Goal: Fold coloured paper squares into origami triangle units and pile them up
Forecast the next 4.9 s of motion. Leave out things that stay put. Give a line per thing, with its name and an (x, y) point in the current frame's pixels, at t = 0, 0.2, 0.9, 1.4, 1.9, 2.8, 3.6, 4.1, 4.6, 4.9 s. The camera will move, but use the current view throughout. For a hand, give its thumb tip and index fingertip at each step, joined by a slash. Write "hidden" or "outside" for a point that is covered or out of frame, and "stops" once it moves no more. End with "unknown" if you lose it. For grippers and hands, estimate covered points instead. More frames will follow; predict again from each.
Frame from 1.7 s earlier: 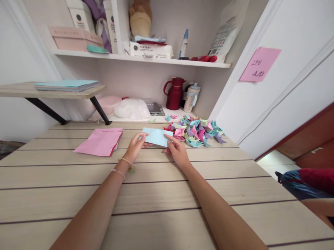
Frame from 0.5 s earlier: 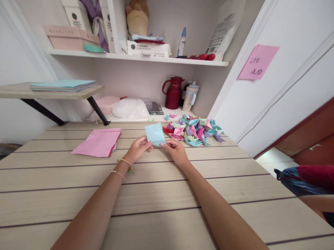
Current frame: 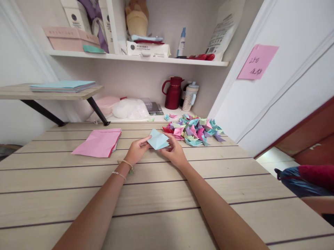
light blue origami paper: (158, 140) (158, 141) (155, 139) (159, 140) (161, 146) (154, 152) (161, 145) (159, 146) (157, 144) (156, 144)
left hand: (153, 145)/(152, 137) (154, 147)/(153, 138) (152, 143)/(149, 138) (154, 144)/(153, 144) (155, 149)/(155, 149) (152, 143)/(150, 140) (155, 147)/(154, 143) (153, 144)/(151, 143) (156, 151)/(155, 141) (155, 147)/(154, 144)
right hand: (160, 151)/(164, 133) (160, 152)/(160, 137) (163, 145)/(162, 141) (163, 145)/(162, 146) (164, 146)/(166, 151) (162, 153)/(157, 148) (166, 142)/(165, 142) (166, 143)/(163, 139) (162, 148)/(162, 140) (164, 144)/(162, 144)

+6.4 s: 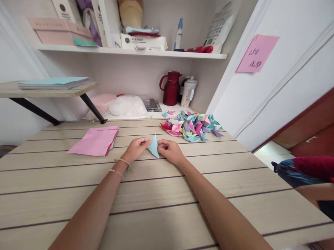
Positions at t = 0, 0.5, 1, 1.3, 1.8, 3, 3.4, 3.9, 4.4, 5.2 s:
left hand: (152, 143)/(152, 146) (153, 143)/(153, 142) (153, 145)/(154, 148) (153, 144)/(154, 144) (153, 145)/(154, 143) (154, 145)/(154, 145) (155, 151)/(156, 144) (154, 147)/(155, 146) (153, 144)/(152, 143) (152, 144)/(152, 144)

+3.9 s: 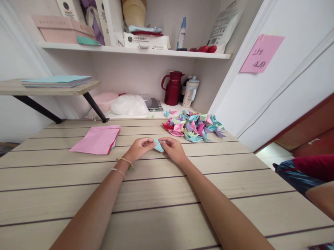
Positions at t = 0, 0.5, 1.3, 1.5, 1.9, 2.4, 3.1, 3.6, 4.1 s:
left hand: (156, 146)/(157, 145) (155, 143)/(154, 142) (154, 143)/(154, 143) (154, 142)/(153, 141) (155, 144)/(154, 144) (153, 141)/(152, 141) (154, 145)/(154, 138) (155, 143)/(154, 142) (155, 144)/(155, 143)

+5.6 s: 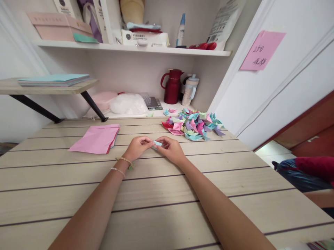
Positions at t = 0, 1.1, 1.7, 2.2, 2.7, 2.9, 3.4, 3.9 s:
right hand: (156, 148)/(156, 142) (157, 147)/(154, 142) (158, 148)/(156, 143) (158, 147)/(156, 142) (158, 147)/(156, 143) (158, 147)/(156, 143) (159, 146)/(157, 142) (162, 140)/(164, 139)

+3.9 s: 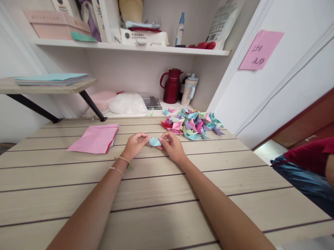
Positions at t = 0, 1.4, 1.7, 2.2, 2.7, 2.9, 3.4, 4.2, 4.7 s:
left hand: (151, 139)/(150, 139) (154, 145)/(154, 141) (154, 145)/(155, 140) (154, 145)/(155, 138) (154, 143)/(154, 138) (153, 143)/(154, 137) (155, 149)/(156, 141) (155, 148)/(153, 142) (156, 152)/(156, 142)
right hand: (161, 139)/(163, 139) (161, 142)/(161, 138) (158, 144)/(156, 141) (156, 145)/(156, 141) (155, 146)/(157, 143) (156, 145)/(159, 144) (156, 146)/(157, 145) (156, 144)/(155, 143) (155, 148)/(154, 147)

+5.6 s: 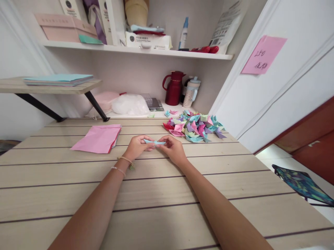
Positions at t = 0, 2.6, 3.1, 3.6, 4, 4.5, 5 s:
pink origami paper: (98, 138) (111, 120) (151, 141) (156, 136) (155, 131) (153, 136) (152, 134)
right hand: (159, 146)/(160, 142) (134, 125)/(133, 122) (164, 145)/(163, 141) (167, 137)/(170, 130) (168, 139)/(166, 132) (158, 151)/(159, 133) (162, 140)/(161, 142)

